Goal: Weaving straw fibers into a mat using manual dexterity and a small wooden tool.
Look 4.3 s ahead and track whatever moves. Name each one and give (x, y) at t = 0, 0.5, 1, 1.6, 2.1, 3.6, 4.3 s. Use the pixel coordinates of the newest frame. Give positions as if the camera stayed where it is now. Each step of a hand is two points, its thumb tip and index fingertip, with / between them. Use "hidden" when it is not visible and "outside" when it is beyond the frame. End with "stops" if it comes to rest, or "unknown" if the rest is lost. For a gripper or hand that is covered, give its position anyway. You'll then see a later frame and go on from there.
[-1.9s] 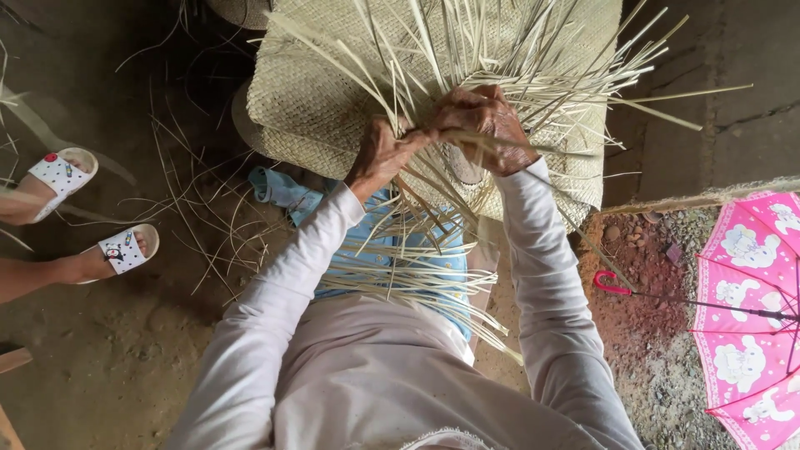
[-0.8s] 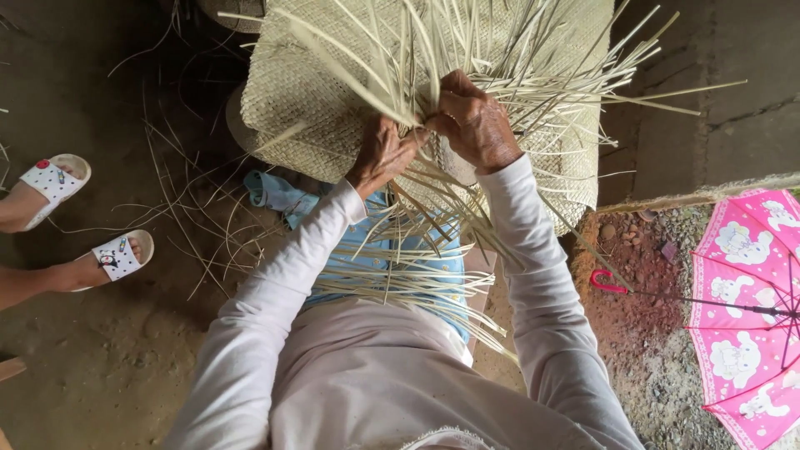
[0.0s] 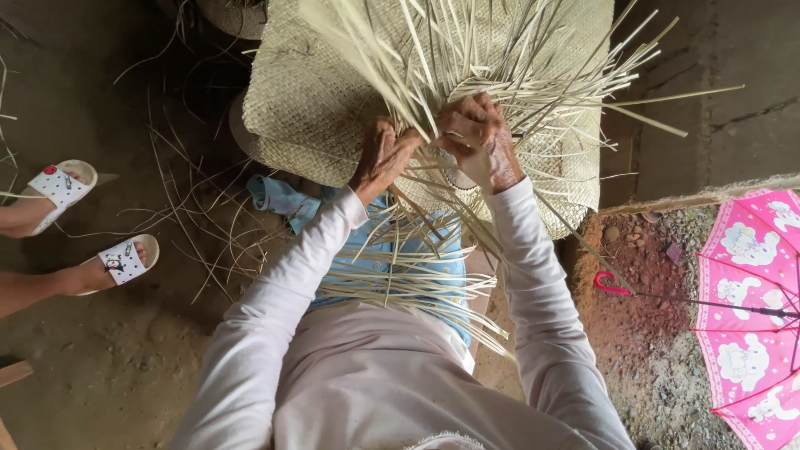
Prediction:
left hand: (421, 128)/(402, 141) (429, 134)/(405, 122) (420, 117)/(423, 127) (428, 133)/(391, 105) (440, 127)/(432, 116) (431, 127)/(415, 125) (434, 117)/(413, 123)
right hand: (428, 134)/(441, 129) (435, 103)/(443, 108) (442, 121)/(446, 120) (438, 101)/(446, 104) (463, 132)/(460, 121) (475, 163)/(459, 144) (438, 136)/(439, 130)

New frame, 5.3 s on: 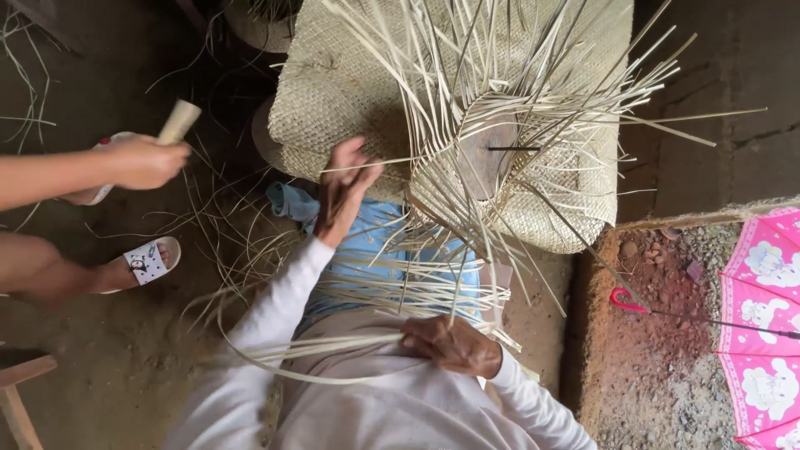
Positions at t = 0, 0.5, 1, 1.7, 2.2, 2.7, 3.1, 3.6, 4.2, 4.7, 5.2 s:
small bunch of long straw strips: (331, 345) (394, 310) (422, 313) stops
left hand: (377, 166)/(365, 142) (297, 343)/(286, 359) (420, 148)/(396, 160) (417, 177)/(407, 174) (407, 179)/(408, 186) (406, 180)/(404, 188) (406, 181)/(405, 185) (403, 181)/(402, 185) (408, 177)/(405, 182) (404, 176)/(399, 178) (415, 180)/(413, 178)
right hand: (443, 344)/(410, 337) (441, 321)/(441, 312) (549, 382)/(540, 359) (500, 187)/(497, 176) (442, 142)/(432, 127) (455, 170)/(472, 119) (453, 144)/(448, 127) (445, 135)/(445, 137) (389, 173)/(396, 165) (389, 176)/(389, 166) (413, 191)/(417, 183)

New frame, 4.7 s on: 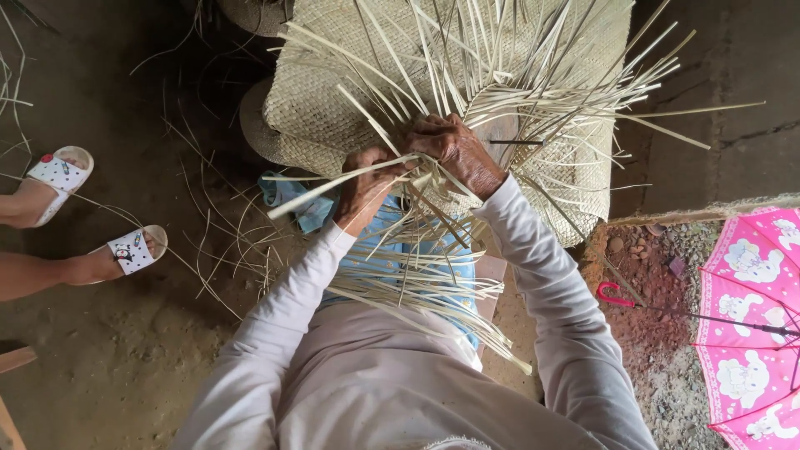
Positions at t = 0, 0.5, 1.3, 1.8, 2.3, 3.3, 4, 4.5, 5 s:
left hand: (409, 164)/(405, 166) (420, 168)/(418, 166) (423, 149)/(425, 161) (414, 162)/(413, 161) (406, 165)/(432, 154) (423, 149)/(421, 163) (435, 153)/(418, 147) (430, 143)/(427, 146) (421, 138)/(428, 130)
right hand: (397, 163)/(396, 153) (421, 179)/(424, 171) (418, 167)/(420, 166) (422, 146)/(425, 120) (417, 157)/(432, 145) (488, 105)/(493, 94) (448, 139)/(453, 128) (446, 129)/(448, 119) (474, 134)/(479, 135)

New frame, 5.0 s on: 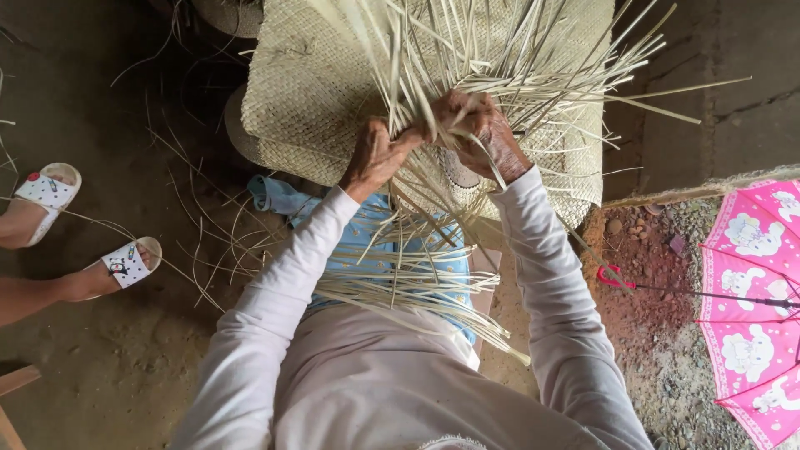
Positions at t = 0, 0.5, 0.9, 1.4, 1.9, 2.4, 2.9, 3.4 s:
left hand: (402, 136)/(408, 128) (412, 132)/(412, 131) (415, 139)/(410, 141) (423, 132)/(404, 132) (435, 132)/(411, 126) (432, 124)/(401, 122) (433, 110)/(422, 118) (437, 117)/(416, 127)
right hand: (447, 131)/(453, 133) (437, 126)/(435, 128) (424, 113)/(443, 113) (444, 94)/(445, 97) (448, 103)/(450, 106) (436, 114)/(436, 106) (484, 122)/(489, 118) (464, 108)/(470, 109)

